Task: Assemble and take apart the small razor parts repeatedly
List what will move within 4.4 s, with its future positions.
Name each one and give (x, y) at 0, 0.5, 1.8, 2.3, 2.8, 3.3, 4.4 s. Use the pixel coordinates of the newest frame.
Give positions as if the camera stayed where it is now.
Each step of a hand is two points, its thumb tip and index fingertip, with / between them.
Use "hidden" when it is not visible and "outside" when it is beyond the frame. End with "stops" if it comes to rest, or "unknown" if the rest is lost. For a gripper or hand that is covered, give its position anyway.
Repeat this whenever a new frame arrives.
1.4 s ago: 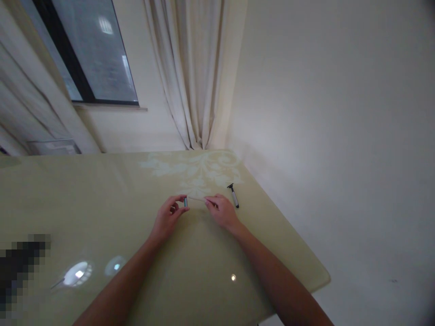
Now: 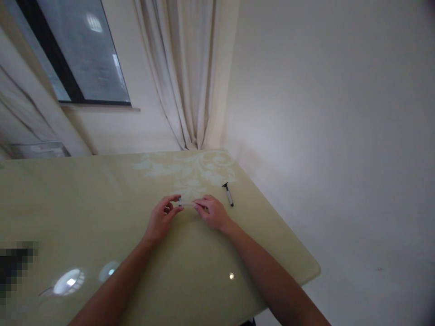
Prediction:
green razor cartridge: (180, 201) (192, 204) (216, 194) (216, 195) (217, 195) (217, 196) (156, 209)
white toothbrush with dark bristles: (193, 205) (205, 192) (242, 188) (241, 186) (246, 193) stops
left hand: (181, 205)/(180, 197) (194, 208)/(189, 198) (215, 197)/(214, 191) (214, 199)/(211, 192) (180, 209)/(176, 225) (186, 211)/(177, 228) (225, 199)/(222, 196)
right hand: (196, 203)/(193, 201) (195, 203)/(195, 203) (245, 190)/(243, 191) (242, 184)/(241, 180) (211, 200)/(210, 194) (217, 200)/(216, 195) (187, 191)/(183, 181)

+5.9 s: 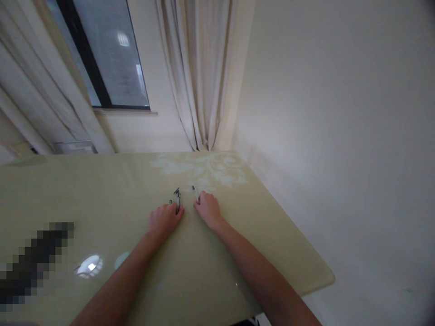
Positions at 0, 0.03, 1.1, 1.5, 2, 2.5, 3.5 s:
black and silver razor handle: (178, 202) (178, 202) (185, 202) (186, 203) (185, 202) (199, 201) (209, 208)
dark razor cartridge: (177, 190) (177, 190) (181, 192) (182, 193) (184, 191) (202, 186) (199, 208)
left hand: (182, 206)/(175, 215) (182, 206)/(175, 216) (187, 213)/(178, 223) (189, 214)/(180, 222) (186, 211)/(180, 220) (195, 215)/(189, 224) (202, 214)/(201, 204)
right hand: (196, 202)/(199, 200) (196, 202)/(200, 200) (195, 219)/(203, 219) (197, 218)/(206, 221) (201, 216)/(208, 221) (205, 200)/(202, 207) (206, 207)/(201, 221)

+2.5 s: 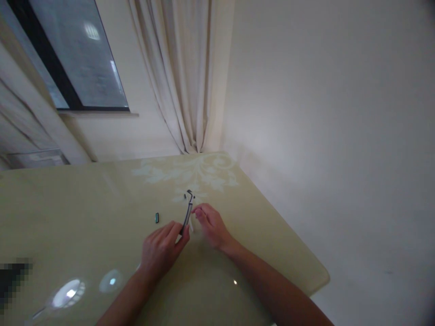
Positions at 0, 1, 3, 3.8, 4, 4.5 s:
black and silver razor handle: (187, 216) (200, 225) (235, 196) (225, 196) stops
dark razor cartridge: (191, 194) (187, 222) hidden (221, 199) stops
left hand: (185, 228)/(179, 237) (192, 227)/(191, 214) unknown
right hand: (194, 210)/(193, 218) (196, 219)/(192, 233) (233, 181)/(231, 192) (218, 204)/(219, 197) (220, 202)/(219, 198) (219, 198)/(218, 196)

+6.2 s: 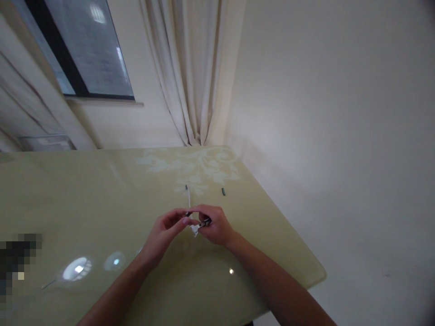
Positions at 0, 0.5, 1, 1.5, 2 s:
black and silver razor handle: (205, 224) (206, 210) (202, 214) (196, 219) (194, 219)
left hand: (189, 218)/(193, 214) (191, 222)/(190, 206) (186, 219)/(185, 204) stops
right hand: (191, 223)/(186, 214) (188, 215)/(189, 220) (198, 202)/(190, 216) (193, 211)/(187, 226) (191, 214)/(189, 228)

